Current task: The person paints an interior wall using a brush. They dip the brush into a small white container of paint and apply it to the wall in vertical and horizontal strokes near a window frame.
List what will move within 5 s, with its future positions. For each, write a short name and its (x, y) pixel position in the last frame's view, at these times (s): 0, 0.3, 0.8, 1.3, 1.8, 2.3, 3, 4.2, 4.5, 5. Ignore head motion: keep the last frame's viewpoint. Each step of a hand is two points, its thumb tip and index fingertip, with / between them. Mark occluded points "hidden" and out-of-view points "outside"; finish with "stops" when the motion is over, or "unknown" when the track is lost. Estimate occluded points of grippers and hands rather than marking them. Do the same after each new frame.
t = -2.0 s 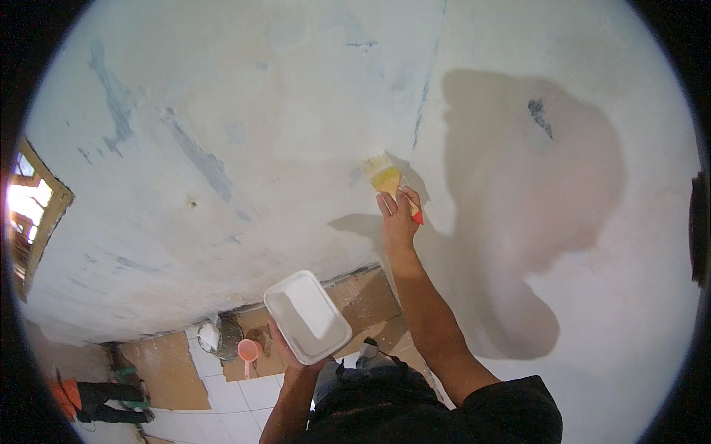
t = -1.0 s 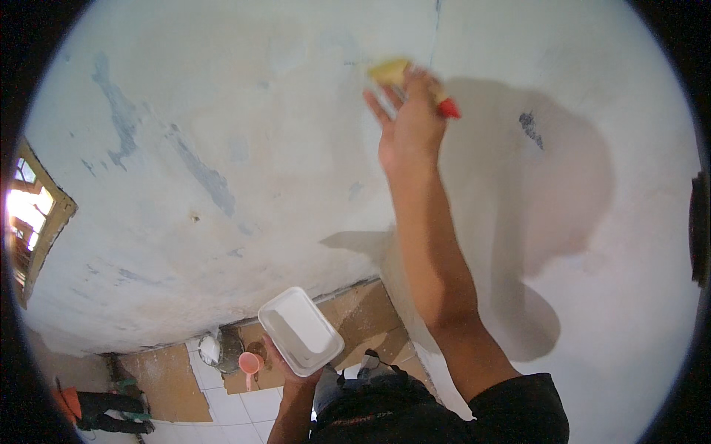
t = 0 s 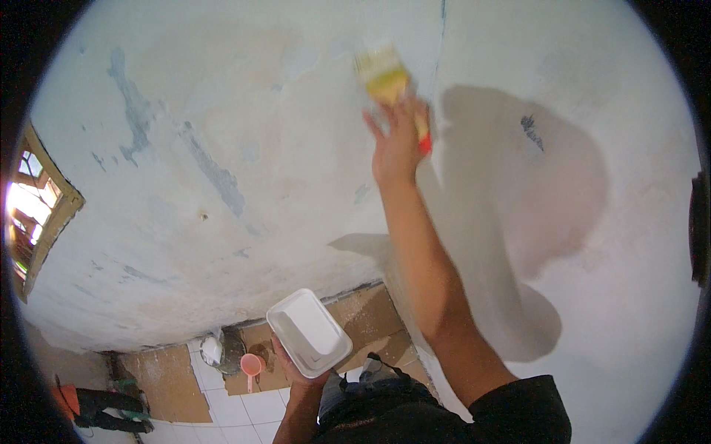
yellow paintbrush with red tip: (394, 98) (391, 194) (385, 162) (407, 73) (407, 44) (391, 185) (407, 185) (411, 211) (416, 115) (403, 196)
white rectangular paint container: (309, 333) (308, 334) (308, 334) (309, 334) (307, 334) (310, 341) (316, 344) (323, 343) (318, 344) (317, 344)
left hand: (270, 337)/(293, 314) (270, 337)/(294, 315) (270, 339)/(294, 316) (272, 337)/(294, 314) (268, 337)/(292, 314) (273, 343)/(297, 321) (278, 346)/(305, 322) (284, 343)/(309, 320) (278, 347)/(303, 323) (277, 343)/(305, 320)
right hand: (401, 105)/(405, 98) (393, 187)/(394, 184) (393, 165)/(394, 160) (409, 82)/(411, 78) (404, 60)/(407, 55) (391, 175)/(394, 174) (415, 176)/(416, 174) (419, 207)/(421, 203) (416, 113)/(416, 109) (405, 188)/(404, 184)

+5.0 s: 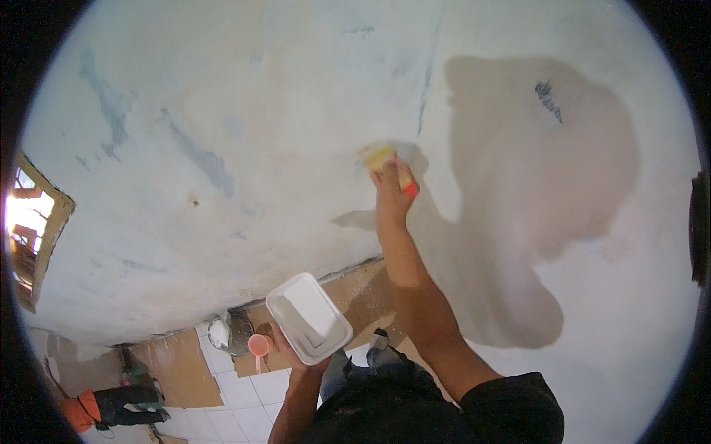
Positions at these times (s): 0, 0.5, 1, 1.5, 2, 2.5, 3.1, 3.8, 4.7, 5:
yellow paintbrush with red tip: (388, 168) (382, 187) (360, 92) (382, 47) (382, 190) (363, 129) (382, 58) (399, 54) (408, 148) (406, 154)
white rectangular paint container: (309, 319) (303, 301) (295, 278) (287, 272) (284, 283) (285, 283) (284, 287) (288, 287) stops
left hand: (271, 318)/(297, 295) (264, 304)/(286, 281) (259, 279)/(282, 258) (250, 274)/(275, 252) (247, 283)/(270, 260) (248, 284)/(274, 262) (246, 290)/(269, 267) (250, 287)/(275, 267) stops
right hand: (388, 159)/(388, 156) (384, 183)/(383, 180) (365, 103)/(363, 101) (374, 36)/(372, 38) (384, 179)/(381, 178) (368, 134)/(366, 126) (384, 66)/(380, 62) (407, 53)/(401, 51) (416, 150)/(418, 145) (409, 146)/(414, 145)

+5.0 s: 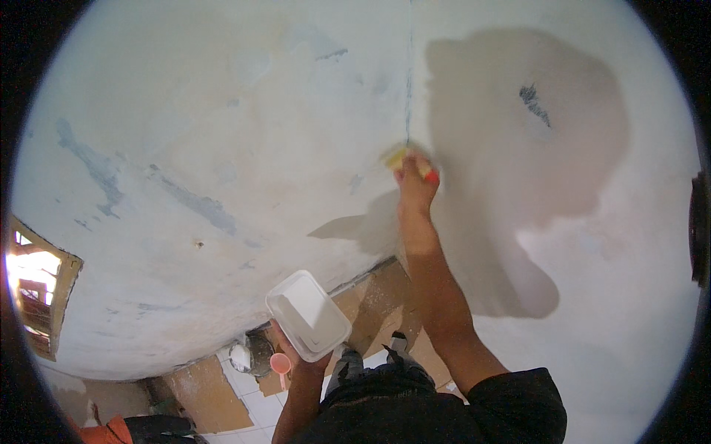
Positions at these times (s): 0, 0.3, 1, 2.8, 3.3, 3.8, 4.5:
yellow paintbrush with red tip: (408, 164) (417, 85) (391, 86) (373, 206) (380, 198) (371, 61) outside
white rectangular paint container: (308, 316) (310, 316) (311, 316) (306, 331) (319, 343) (309, 327) (296, 317)
left hand: (271, 321)/(293, 297) (273, 323)/(295, 297) (274, 323)/(295, 297) (268, 341)/(287, 313) (281, 356)/(300, 326) (274, 334)/(294, 309) (260, 319)/(282, 294)
right hand: (410, 156)/(414, 153) (426, 94)/(432, 87) (391, 104)/(397, 97) (369, 211)/(372, 205) (381, 196)/(383, 189) (373, 58)/(378, 48) outside

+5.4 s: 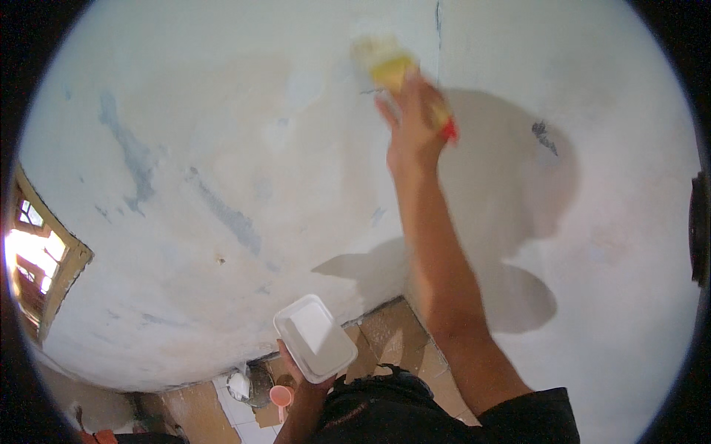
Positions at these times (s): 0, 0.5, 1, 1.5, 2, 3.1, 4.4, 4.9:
yellow paintbrush with red tip: (404, 84) (429, 94) (419, 229) (453, 20) (404, 206) (386, 294) (362, 358) (367, 349)
white rectangular paint container: (315, 339) (322, 341) (322, 341) (322, 345) (320, 347) (338, 321) (358, 331) (354, 329)
left hand: (278, 341)/(304, 318) (285, 342)/(311, 321) (284, 343)/(310, 322) (285, 348)/(309, 324) (284, 351)/(306, 328) (301, 314)/(333, 297) (320, 319)/(357, 308) (316, 316)/(356, 304)
right hand: (412, 82)/(413, 76) (422, 76)/(431, 77) (422, 220)/(423, 218) (452, 8)/outside (401, 195)/(404, 195) (383, 303)/(386, 291) (356, 364)/(361, 351) (358, 352)/(370, 343)

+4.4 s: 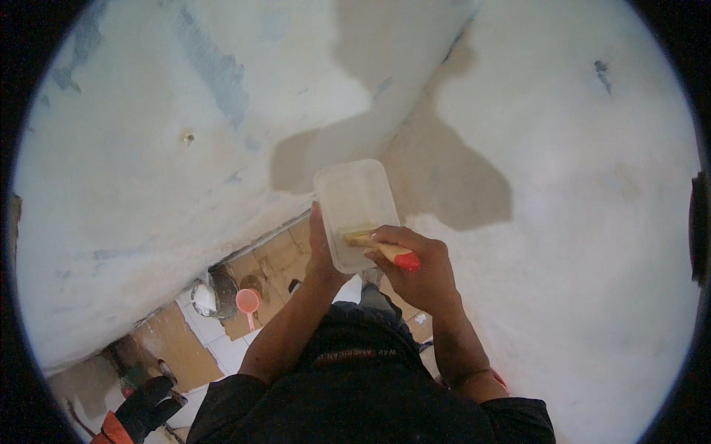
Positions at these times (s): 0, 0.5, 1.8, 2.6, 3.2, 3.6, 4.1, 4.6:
yellow paintbrush with red tip: (379, 246) (387, 234) (367, 210) (374, 188) (361, 216) (369, 237) (393, 244) (381, 260)
right hand: (372, 255)/(377, 238) (377, 239)/(389, 228) (362, 213)/(374, 205) (371, 187)/(381, 179) (356, 217)/(364, 206) (362, 240)/(371, 230) (385, 247)/(394, 238) (378, 262)/(386, 253)

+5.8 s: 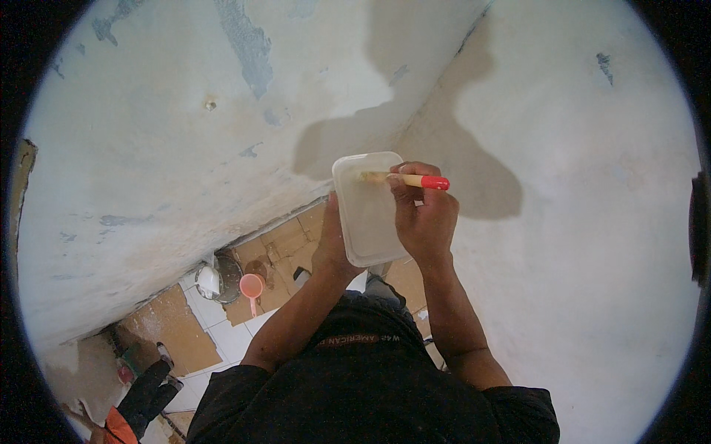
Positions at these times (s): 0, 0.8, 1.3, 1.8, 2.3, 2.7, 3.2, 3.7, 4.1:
yellow paintbrush with red tip: (399, 179) (382, 188) (387, 213) (402, 225) (395, 216) (393, 194) (395, 175) (388, 172) (408, 187)
left hand: (341, 190)/(373, 183) (327, 185)/(372, 175) (324, 183)/(373, 174) (326, 182)/(373, 173) (327, 180)/(374, 170) (331, 184)/(375, 178) (393, 217)/(386, 191) (339, 191)/(367, 184) (329, 189)/(370, 177)
right hand: (392, 177)/(401, 172) (374, 186)/(384, 176) (377, 215)/(386, 204) (392, 227)/(401, 217) (389, 219)/(397, 211) (387, 194)/(395, 186) (389, 178)/(399, 171) (384, 178)/(392, 171) (399, 185)/(409, 184)

